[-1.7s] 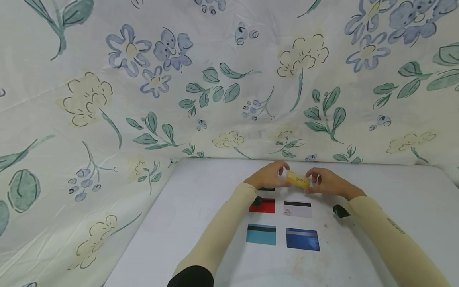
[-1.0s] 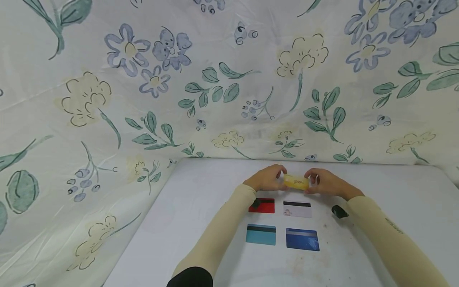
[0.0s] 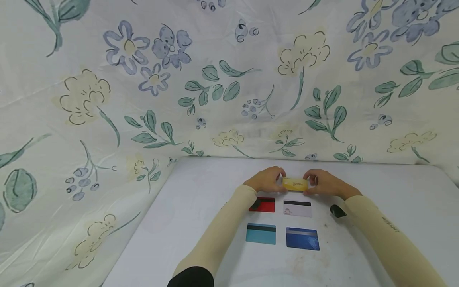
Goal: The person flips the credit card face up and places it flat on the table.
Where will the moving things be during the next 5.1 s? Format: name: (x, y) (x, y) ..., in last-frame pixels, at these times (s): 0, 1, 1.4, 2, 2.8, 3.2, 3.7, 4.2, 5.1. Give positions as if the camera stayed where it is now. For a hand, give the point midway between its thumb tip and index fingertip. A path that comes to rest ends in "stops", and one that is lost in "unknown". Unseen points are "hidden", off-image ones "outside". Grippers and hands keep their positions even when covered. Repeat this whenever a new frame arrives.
left hand: (274, 183) (272, 184) (272, 184) (272, 184) (272, 185) (269, 182) (256, 181) (250, 192) (245, 197)
right hand: (290, 186) (289, 186) (289, 186) (290, 186) (290, 186) (290, 181) (282, 177) (269, 181) (262, 194)

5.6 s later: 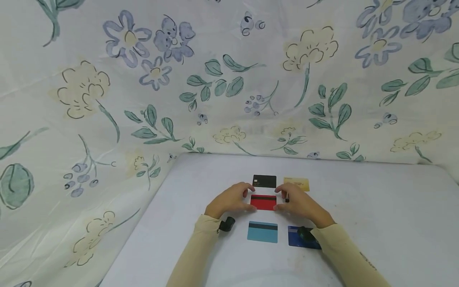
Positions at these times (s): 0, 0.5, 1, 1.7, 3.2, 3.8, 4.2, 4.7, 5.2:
left hand: (244, 199) (242, 201) (242, 201) (243, 201) (243, 200) (244, 199) (248, 196) (253, 196) (256, 197)

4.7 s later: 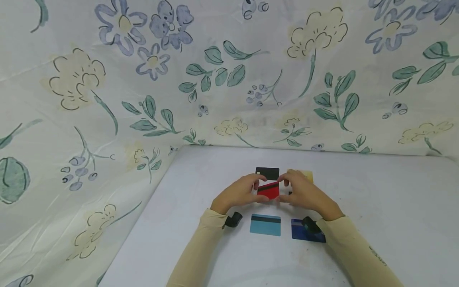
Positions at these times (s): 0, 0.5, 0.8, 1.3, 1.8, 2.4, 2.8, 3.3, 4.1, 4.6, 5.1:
right hand: (265, 190) (263, 191) (263, 190) (263, 190) (262, 190) (263, 190) (263, 192) (262, 193) (260, 196) stops

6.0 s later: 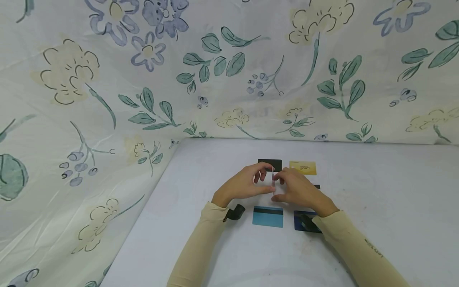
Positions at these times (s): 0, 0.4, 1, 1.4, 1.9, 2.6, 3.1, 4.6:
left hand: (261, 179) (258, 177) (255, 175) (254, 174) (252, 173) (249, 175) (247, 178) (246, 183)

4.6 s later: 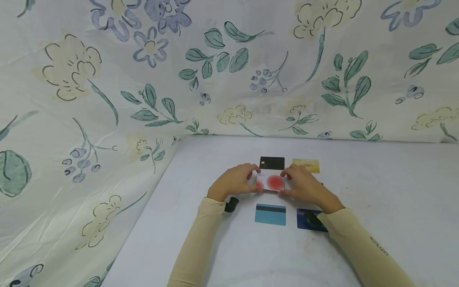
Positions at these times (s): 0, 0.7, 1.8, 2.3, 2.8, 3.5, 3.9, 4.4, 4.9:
left hand: (249, 181) (249, 183) (249, 184) (249, 185) (249, 185) (249, 185) (251, 179) (262, 173) (280, 178)
right hand: (267, 185) (267, 187) (266, 188) (266, 188) (266, 188) (266, 187) (269, 179) (281, 173) (296, 173)

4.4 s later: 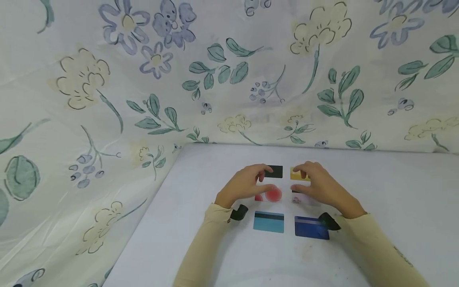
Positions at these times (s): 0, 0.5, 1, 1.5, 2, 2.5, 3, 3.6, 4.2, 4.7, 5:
left hand: (261, 179) (278, 185) (282, 190) (282, 192) (282, 194) (282, 196) (283, 196) (283, 195) stops
right hand: (279, 179) (294, 180) (300, 187) (300, 192) (303, 197) (304, 198) (303, 198) (304, 197) (304, 198) (303, 195) (304, 193)

